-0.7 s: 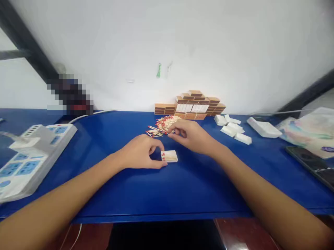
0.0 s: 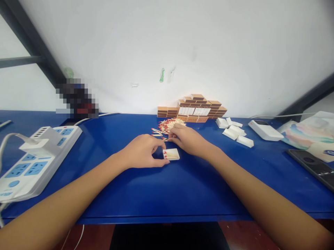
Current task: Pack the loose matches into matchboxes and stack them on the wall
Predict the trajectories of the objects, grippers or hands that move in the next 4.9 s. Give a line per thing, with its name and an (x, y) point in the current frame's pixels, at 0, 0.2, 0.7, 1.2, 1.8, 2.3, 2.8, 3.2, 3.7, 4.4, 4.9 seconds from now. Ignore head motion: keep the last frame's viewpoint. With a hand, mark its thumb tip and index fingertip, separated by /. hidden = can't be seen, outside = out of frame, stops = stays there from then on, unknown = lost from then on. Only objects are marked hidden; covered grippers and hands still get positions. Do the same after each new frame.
white matchbox tray: (171, 154) (167, 148) (167, 149) (168, 149) (172, 156) (170, 152) stops
red-tipped match: hidden (176, 137) (167, 146) (167, 147) hidden hidden hidden hidden hidden hidden hidden
small bunch of red-tipped matches: hidden hidden hidden hidden (168, 140) (171, 142) (174, 143) (173, 143) (171, 146) (172, 147) (170, 149)
left hand: (168, 163)/(164, 154) (165, 155)/(160, 148) (166, 155)/(162, 148) (165, 155)/(162, 147) (169, 164)/(165, 156) (168, 160)/(164, 153) (168, 159)/(164, 152) stops
right hand: (170, 138)/(171, 140) (178, 135)/(180, 138) (171, 146)/(172, 149) (172, 147)/(172, 150) (170, 141)/(170, 141) (172, 142)/(176, 143) (175, 143)/(183, 147) (175, 144)/(180, 148) (175, 146)/(177, 150) (178, 144)/(178, 147) (175, 149)/(175, 152)

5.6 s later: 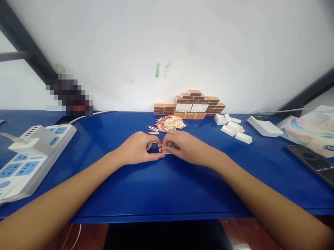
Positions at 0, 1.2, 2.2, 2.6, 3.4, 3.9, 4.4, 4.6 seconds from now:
red-tipped match: hidden hidden (181, 137) (179, 134) (165, 144) hidden hidden hidden
right hand: (165, 148)/(167, 151) (173, 134)/(175, 137) (183, 135)/(180, 137) (181, 134)/(184, 136) (170, 136)/(169, 139) (163, 137)/(166, 140) (171, 134)/(171, 137) (175, 133)/(171, 135)

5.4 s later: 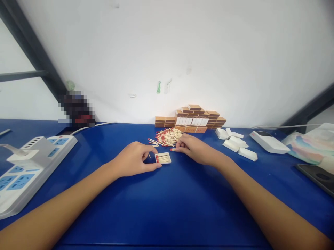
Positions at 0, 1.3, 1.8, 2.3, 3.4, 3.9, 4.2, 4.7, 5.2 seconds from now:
white matchbox tray: (163, 158) (163, 157) (162, 155) (163, 158) (164, 160) (150, 137) (152, 140) (157, 147) (160, 155)
small bunch of red-tipped matches: (174, 149) (164, 155) hidden hidden hidden hidden hidden hidden hidden
red-tipped match: hidden hidden (173, 151) (164, 154) (164, 157) hidden hidden hidden hidden
red-tipped match: hidden hidden hidden hidden hidden hidden hidden (178, 176) (172, 159)
left hand: (160, 166)/(157, 159) (161, 164)/(159, 155) (160, 162)/(157, 154) (161, 164)/(158, 156) (161, 166)/(159, 159) (146, 142)/(144, 136) (149, 147)/(147, 140) (153, 153)/(152, 144) (157, 163)/(155, 155)
right hand: (175, 148)/(179, 151) (168, 155)/(168, 156) (176, 151)/(179, 153) (171, 151)/(173, 156) (171, 154)/(170, 157) (149, 154)/(155, 153) (162, 149)/(163, 152) (170, 155)/(175, 159) (176, 159)/(178, 164)

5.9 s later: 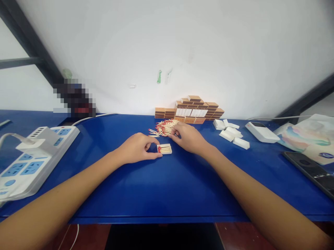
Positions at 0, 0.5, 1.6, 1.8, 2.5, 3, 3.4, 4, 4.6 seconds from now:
small bunch of red-tipped matches: hidden hidden hidden hidden (169, 131) (168, 133) (162, 144) stops
right hand: (171, 134)/(175, 137) (168, 147)/(168, 148) (176, 129)/(179, 132) (175, 128)/(177, 131) (170, 128)/(172, 133) (169, 133)/(171, 137) (164, 145)/(164, 148) (163, 142)/(164, 144) (168, 143)/(168, 146)

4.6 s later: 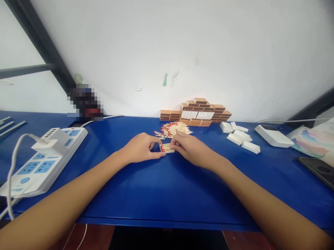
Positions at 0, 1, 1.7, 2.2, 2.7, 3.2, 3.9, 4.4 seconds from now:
left hand: (166, 154)/(162, 149) (165, 154)/(162, 149) (164, 153)/(162, 149) (164, 153)/(161, 149) (165, 154)/(161, 150) (166, 156)/(163, 150) (166, 156)/(162, 151) (165, 149)/(161, 142)
right hand: (174, 145)/(174, 148) (170, 148)/(173, 149) (170, 151)/(170, 154) (171, 152)/(171, 153) (170, 149)/(170, 151) (171, 148)/(171, 151) (174, 149)/(166, 153) (185, 130)/(179, 132)

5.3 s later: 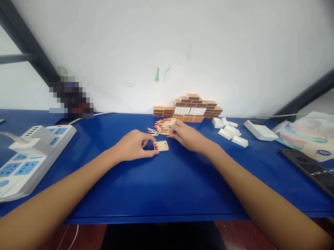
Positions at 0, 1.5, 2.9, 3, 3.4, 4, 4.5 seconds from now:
white matchbox tray: (161, 146) (156, 138) (158, 141) (158, 140) (158, 139) (158, 135) (158, 135)
orange matchbox sleeve: (219, 108) (219, 108) (219, 108) (219, 108) (219, 104) (206, 100) (169, 131)
left hand: (158, 152)/(156, 146) (152, 141)/(150, 134) (155, 147)/(153, 141) (155, 146)/(153, 139) (155, 146)/(154, 138) (155, 142)/(154, 134) (157, 142)/(156, 134)
right hand: (172, 134)/(172, 136) (171, 131)/(172, 134) (210, 101)/(218, 105) (214, 98)/(221, 102) (213, 99)/(218, 103) (210, 98)/(212, 108) (174, 126)/(180, 135)

